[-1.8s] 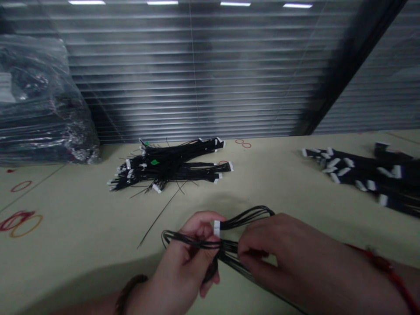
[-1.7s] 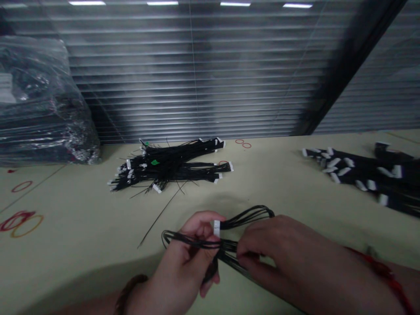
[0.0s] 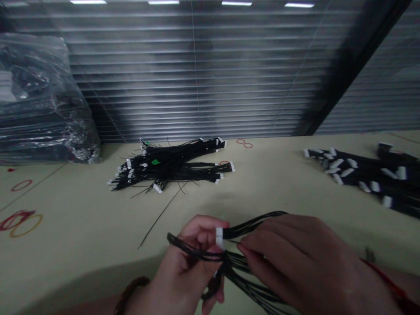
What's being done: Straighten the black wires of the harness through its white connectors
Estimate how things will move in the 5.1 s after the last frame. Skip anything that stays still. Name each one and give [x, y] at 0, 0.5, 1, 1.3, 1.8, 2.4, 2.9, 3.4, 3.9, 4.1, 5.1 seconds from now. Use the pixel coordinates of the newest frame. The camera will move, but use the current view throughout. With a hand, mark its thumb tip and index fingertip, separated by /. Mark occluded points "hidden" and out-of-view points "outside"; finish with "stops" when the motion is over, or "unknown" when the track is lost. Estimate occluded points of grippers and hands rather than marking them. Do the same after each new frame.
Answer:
black wire harness with white connectors: [227, 256] [228, 261] [231, 264] [229, 253] [226, 243] [225, 247] [225, 246] [226, 251] [227, 254] [227, 256] [224, 248]
left hand: [230, 249]/[226, 235] [232, 253]/[227, 240] [238, 254]/[231, 241] [234, 242]/[228, 236] [228, 229]/[219, 226] [229, 235]/[223, 230] [231, 234]/[223, 230] [227, 241]/[223, 232] [227, 241]/[224, 231] [227, 245]/[226, 236] [223, 236]/[218, 230]
right hand: [256, 251]/[246, 255] [251, 252]/[250, 265] [255, 262]/[245, 272] [248, 230]/[249, 238] [270, 256]/[267, 268] [254, 258]/[248, 267] [385, 115]/[357, 187] [255, 237]/[255, 254] [258, 245]/[261, 265] [261, 253]/[262, 274] [246, 198]/[245, 183]

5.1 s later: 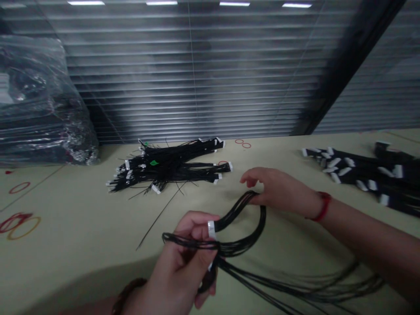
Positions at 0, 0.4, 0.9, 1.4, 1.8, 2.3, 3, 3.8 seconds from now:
black wire harness with white connectors: [222, 248] [215, 234] [221, 247] [222, 250] [220, 245] [221, 246] [220, 254] [226, 265]
left hand: [220, 236]/[215, 230] [215, 220]/[207, 215] [221, 236]/[217, 229] [222, 238]/[217, 232] [221, 233]/[216, 226] [222, 235]/[216, 227] [220, 243]/[218, 233] [234, 254]/[227, 244]

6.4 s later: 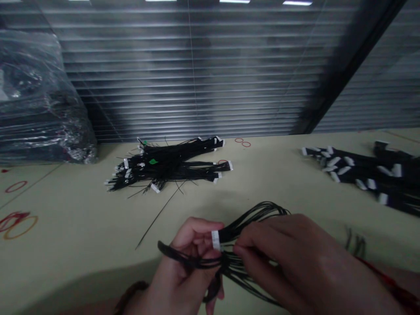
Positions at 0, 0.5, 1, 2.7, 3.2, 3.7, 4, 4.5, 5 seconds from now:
black wire harness with white connectors: [224, 259] [225, 263] [229, 268] [220, 239] [219, 238] [220, 244] [220, 254] stops
left hand: [229, 249]/[221, 238] [230, 256]/[223, 246] [222, 257]/[227, 247] [220, 227]/[210, 221] [219, 229]/[210, 222] [220, 233]/[213, 223] [224, 246]/[216, 232] stops
right hand: [246, 243]/[242, 260] [248, 247]/[250, 270] [244, 255]/[257, 281] [240, 258]/[248, 277] [265, 233]/[257, 269] [361, 131]/[334, 205] [265, 244]/[259, 260] [265, 243]/[263, 264] [257, 255]/[262, 270]

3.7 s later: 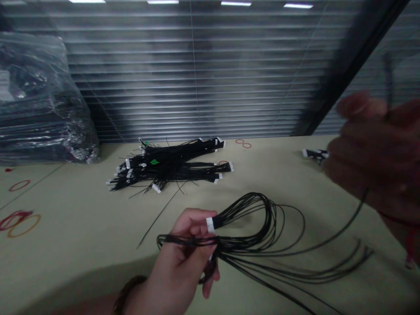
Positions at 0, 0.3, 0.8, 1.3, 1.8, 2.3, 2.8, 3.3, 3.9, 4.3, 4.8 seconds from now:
black wire harness with white connectors: [220, 243] [221, 253] [221, 253] [222, 256] [222, 248] [222, 246] [221, 243] [221, 246] [222, 254] [225, 260] [225, 261]
left hand: [220, 233]/[214, 223] [225, 246]/[217, 231] [222, 246]/[217, 231] [223, 248]/[218, 233] [227, 239]/[217, 232] [225, 236]/[216, 229] [222, 235]/[214, 225] [224, 236]/[217, 226] [221, 247]/[218, 232] [222, 251]/[222, 238] [221, 252]/[224, 244]
right hand: [360, 133]/[333, 206] [265, 244]/[259, 260] [265, 242]/[264, 263] [257, 254]/[262, 269] [250, 244]/[243, 251] [249, 262]/[244, 272] [281, 221]/[282, 235] [372, 153]/[348, 187] [265, 250]/[262, 271] [257, 243]/[250, 264] [252, 250]/[250, 271]

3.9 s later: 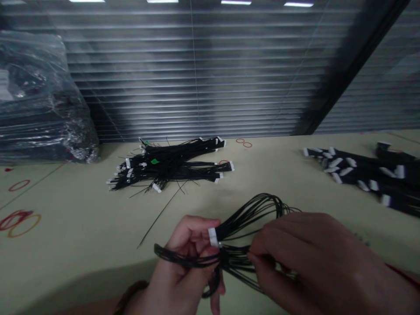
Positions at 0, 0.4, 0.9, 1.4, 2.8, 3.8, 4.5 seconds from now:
black wire harness with white connectors: [223, 255] [226, 260] [226, 262] [229, 266] [219, 241] [219, 242] [219, 245]
left hand: [222, 248]/[219, 232] [223, 251]/[223, 238] [222, 252]/[225, 244] [225, 257]/[228, 247] [221, 231]/[214, 223] [219, 233]/[213, 222] [219, 238]/[213, 225]
right hand: [266, 250]/[264, 272] [259, 243]/[251, 264] [254, 250]/[251, 271] [252, 256]/[249, 281] [269, 254]/[286, 274] [256, 248]/[245, 265] unknown

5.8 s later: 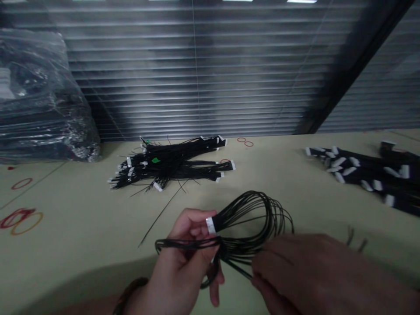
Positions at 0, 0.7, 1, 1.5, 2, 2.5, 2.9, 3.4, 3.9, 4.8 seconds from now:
black wire harness with white connectors: [222, 244] [220, 242] [221, 242] [222, 253] [223, 256] [224, 259] [230, 267] [224, 244] [216, 233] [216, 237]
left hand: [222, 234]/[215, 223] [220, 232]/[211, 221] [221, 234]/[214, 223] [222, 247]/[219, 232] [223, 250]/[221, 234] [217, 248]/[220, 236] [223, 258]/[227, 246] [225, 236]/[218, 227] [213, 223]/[207, 216] [215, 225]/[208, 220]
right hand: [265, 263]/[256, 284] [297, 215]/[299, 253] unknown

